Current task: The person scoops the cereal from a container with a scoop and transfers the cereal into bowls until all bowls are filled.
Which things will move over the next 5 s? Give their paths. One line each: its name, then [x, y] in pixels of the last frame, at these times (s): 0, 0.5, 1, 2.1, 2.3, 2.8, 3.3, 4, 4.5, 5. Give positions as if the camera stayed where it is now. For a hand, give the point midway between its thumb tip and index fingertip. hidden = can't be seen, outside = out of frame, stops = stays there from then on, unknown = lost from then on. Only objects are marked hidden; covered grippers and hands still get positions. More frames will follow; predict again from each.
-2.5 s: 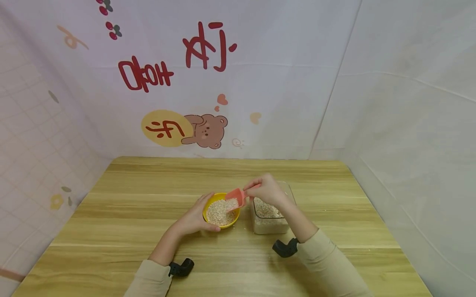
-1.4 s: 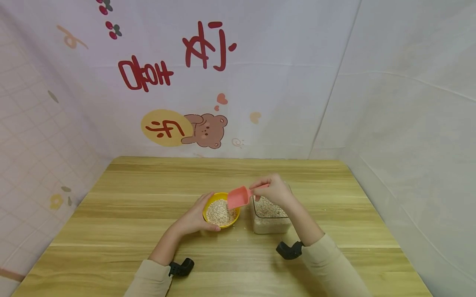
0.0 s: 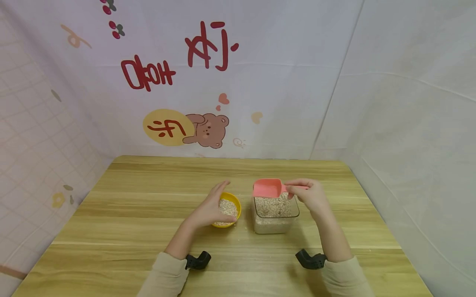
pink plastic scoop: [270, 188] [280, 190] [285, 191] [283, 192] [280, 194] [274, 196] [269, 196] [271, 195] stops
left hand: [234, 200] [247, 199] [259, 200] [264, 198] [263, 199] unknown
right hand: [287, 186] [296, 188] [300, 190] [293, 190] [288, 192] [281, 192] [275, 192] [282, 191] [287, 193] [289, 191]

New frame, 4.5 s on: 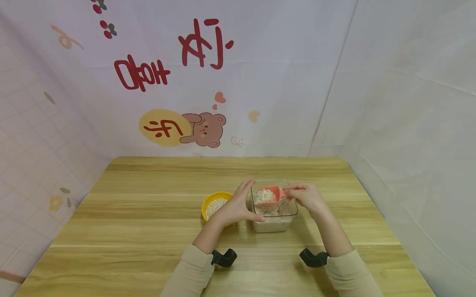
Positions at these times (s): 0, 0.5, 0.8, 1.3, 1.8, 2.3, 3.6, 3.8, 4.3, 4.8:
pink plastic scoop: [271, 195] [272, 193] [273, 190] [266, 189] [256, 191] [247, 193] [235, 198] [233, 198] [234, 195] [236, 192]
right hand: [285, 192] [287, 190] [288, 187] [282, 187] [270, 189] [262, 191] [244, 192] [242, 193] [242, 190] [245, 188]

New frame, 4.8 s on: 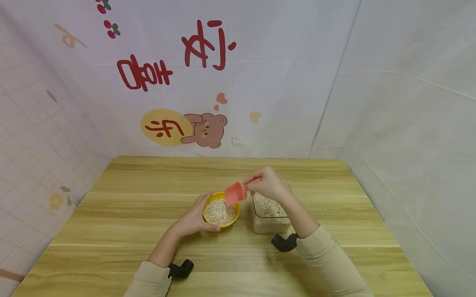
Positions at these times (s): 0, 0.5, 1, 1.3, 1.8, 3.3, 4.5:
pink plastic scoop: [237, 192] [239, 194] [242, 194] [248, 194] [265, 190] [283, 199] [270, 203]
left hand: [217, 211] [217, 210] [218, 209] [220, 207] [228, 204] unknown
right hand: [246, 188] [250, 190] [256, 189] [263, 190] [281, 188] [295, 196] [277, 200]

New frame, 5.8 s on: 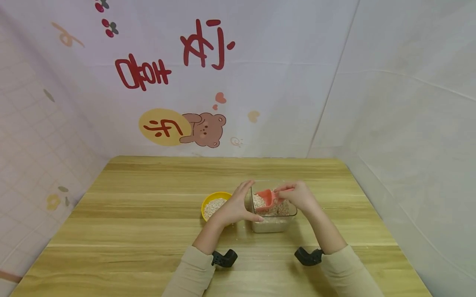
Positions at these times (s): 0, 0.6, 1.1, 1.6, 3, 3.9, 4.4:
pink plastic scoop: [266, 199] [269, 197] [271, 196] [273, 194] [256, 192] [243, 194] [239, 195]
right hand: [275, 194] [282, 193] [285, 194] [289, 191] [271, 189] [255, 189] [250, 189]

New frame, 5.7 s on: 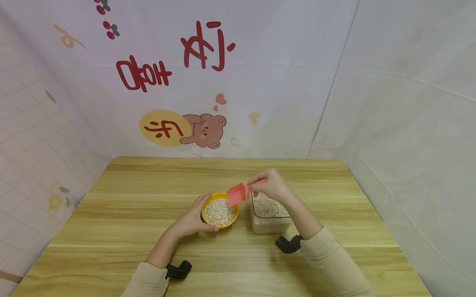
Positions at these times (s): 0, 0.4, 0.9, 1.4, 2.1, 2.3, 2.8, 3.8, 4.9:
pink plastic scoop: [239, 193] [241, 193] [247, 190] [258, 188] [274, 191] [277, 191] [283, 191] [281, 196] [267, 201]
left hand: [215, 211] [216, 210] [219, 206] [227, 204] [245, 201] [251, 201] [257, 200] [261, 200] [262, 200]
right hand: [250, 188] [253, 188] [260, 186] [274, 186] [290, 188] [293, 189] [296, 189] [291, 194] [273, 196]

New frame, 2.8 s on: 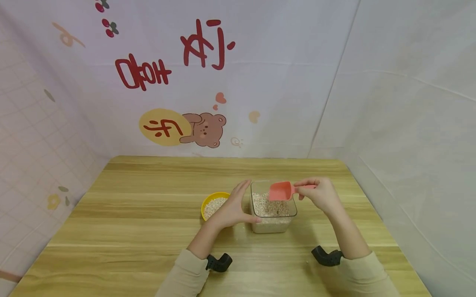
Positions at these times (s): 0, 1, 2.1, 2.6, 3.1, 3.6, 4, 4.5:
pink plastic scoop: [283, 191] [281, 196] [267, 200] [263, 200] [266, 198] [269, 197] [271, 197] [274, 193]
right hand: [296, 189] [291, 193] [273, 195] [269, 195] [277, 193] [283, 194] [285, 193] [288, 190]

